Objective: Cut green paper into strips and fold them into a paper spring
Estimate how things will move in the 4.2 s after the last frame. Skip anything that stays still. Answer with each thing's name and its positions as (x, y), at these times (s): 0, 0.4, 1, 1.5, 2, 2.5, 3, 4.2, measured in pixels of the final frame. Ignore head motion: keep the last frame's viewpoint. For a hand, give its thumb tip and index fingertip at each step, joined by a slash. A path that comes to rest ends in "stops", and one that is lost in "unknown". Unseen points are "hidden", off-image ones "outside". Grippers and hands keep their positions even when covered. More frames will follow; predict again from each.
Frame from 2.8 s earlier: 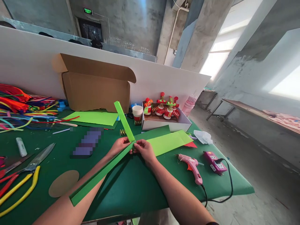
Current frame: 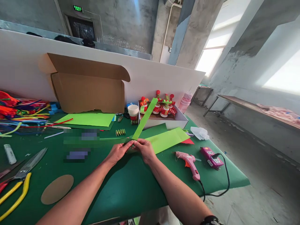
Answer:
right hand: (132, 141)/(133, 143) (131, 142)/(134, 144) (133, 139)/(134, 144) (133, 139)/(136, 144) (133, 138)/(135, 143) (143, 132)/(142, 135) (167, 126)/(165, 127) (133, 140)/(133, 144)

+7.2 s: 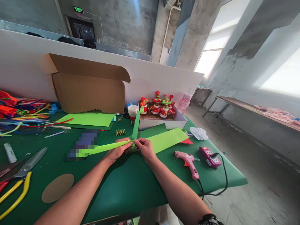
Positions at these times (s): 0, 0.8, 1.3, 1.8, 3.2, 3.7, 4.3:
joined light and dark green paper strips: (133, 142) (132, 139) (133, 141) (131, 139) (133, 142) (140, 139) (137, 139)
left hand: (135, 141)/(128, 148) (133, 140)/(130, 147) (135, 141)/(130, 148) (132, 138)/(126, 145) (129, 136)/(126, 139) (112, 126)/(113, 130) (133, 137)/(132, 138)
right hand: (133, 139)/(135, 144) (132, 141)/(136, 143) (133, 141)/(139, 144) (131, 140)/(130, 149) (131, 141)/(137, 145) (138, 139)/(143, 142) (136, 137)/(141, 141)

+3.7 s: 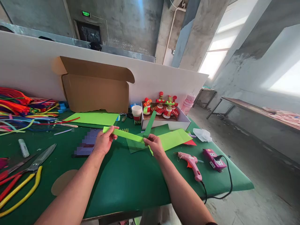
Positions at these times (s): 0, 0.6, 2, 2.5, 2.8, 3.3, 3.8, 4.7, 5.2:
joined light and dark green paper strips: (143, 139) (140, 139) (134, 139) (138, 138) (137, 138) (136, 138) (136, 138) (138, 140) (140, 139)
left hand: (117, 125)/(117, 129) (137, 136)/(135, 138) (138, 141)/(135, 142) (138, 141)/(137, 140) (137, 137)/(133, 142) (136, 139)/(133, 145) (137, 137)/(135, 146) (132, 134)/(130, 136) (118, 127)/(116, 128)
right hand: (142, 139)/(146, 142) (140, 136)/(144, 141) (136, 139)/(137, 141) (138, 138)/(141, 140) (137, 139)/(140, 140) (137, 139)/(139, 141) (135, 139)/(139, 144) (136, 140)/(141, 144) (139, 139)/(144, 142)

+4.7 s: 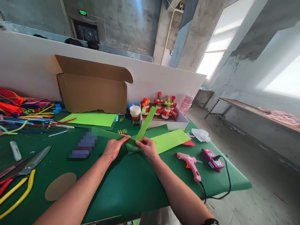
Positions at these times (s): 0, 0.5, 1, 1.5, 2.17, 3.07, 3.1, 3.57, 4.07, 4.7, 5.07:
joined light and dark green paper strips: (136, 141) (139, 140) (140, 141) (145, 134) (136, 141) (134, 143) (134, 143) (136, 143) (137, 144) (138, 144) (140, 138)
left hand: (130, 135)/(129, 137) (115, 128)/(113, 129) (106, 124)/(106, 127) (99, 122)/(100, 126) (139, 144)/(134, 149) (133, 138)/(132, 139) (132, 137)/(131, 139) (128, 135)/(125, 138) (121, 131)/(119, 133) (106, 125)/(103, 125) (116, 128)/(116, 130)
right hand: (135, 141)/(140, 145) (138, 140)/(143, 143) (138, 140)/(143, 144) (144, 135)/(148, 139) (135, 140)/(137, 142) (132, 143)/(132, 144) (132, 143)/(133, 144) (134, 142)/(135, 144) unknown

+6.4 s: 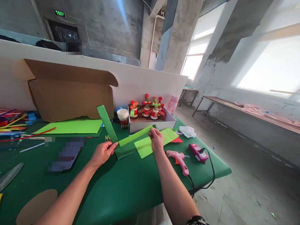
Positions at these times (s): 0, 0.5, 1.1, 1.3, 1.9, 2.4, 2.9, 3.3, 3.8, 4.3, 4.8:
joined light and dark green paper strips: (118, 142) (120, 142) (120, 143) (120, 144) (120, 142) (121, 142) (122, 147) (124, 148) (125, 148) (129, 139) (121, 142)
left hand: (120, 142)/(111, 153) (123, 141)/(120, 150) (122, 142)/(115, 152) (121, 143)/(114, 153) (120, 140)/(116, 150) (122, 142)/(123, 145) (114, 138)/(109, 147) (100, 133)/(92, 144) (87, 130)/(86, 132) (105, 134)/(106, 141) (123, 142)/(116, 151)
right hand: (152, 126)/(151, 130) (120, 143)/(114, 145) (145, 127)/(137, 132) (152, 125)/(145, 129) (122, 143)/(125, 144) (120, 145)/(122, 148) (121, 149)/(123, 151) (122, 150)/(123, 151) (123, 151)/(125, 152) (128, 140)/(130, 145) (120, 143)/(123, 149)

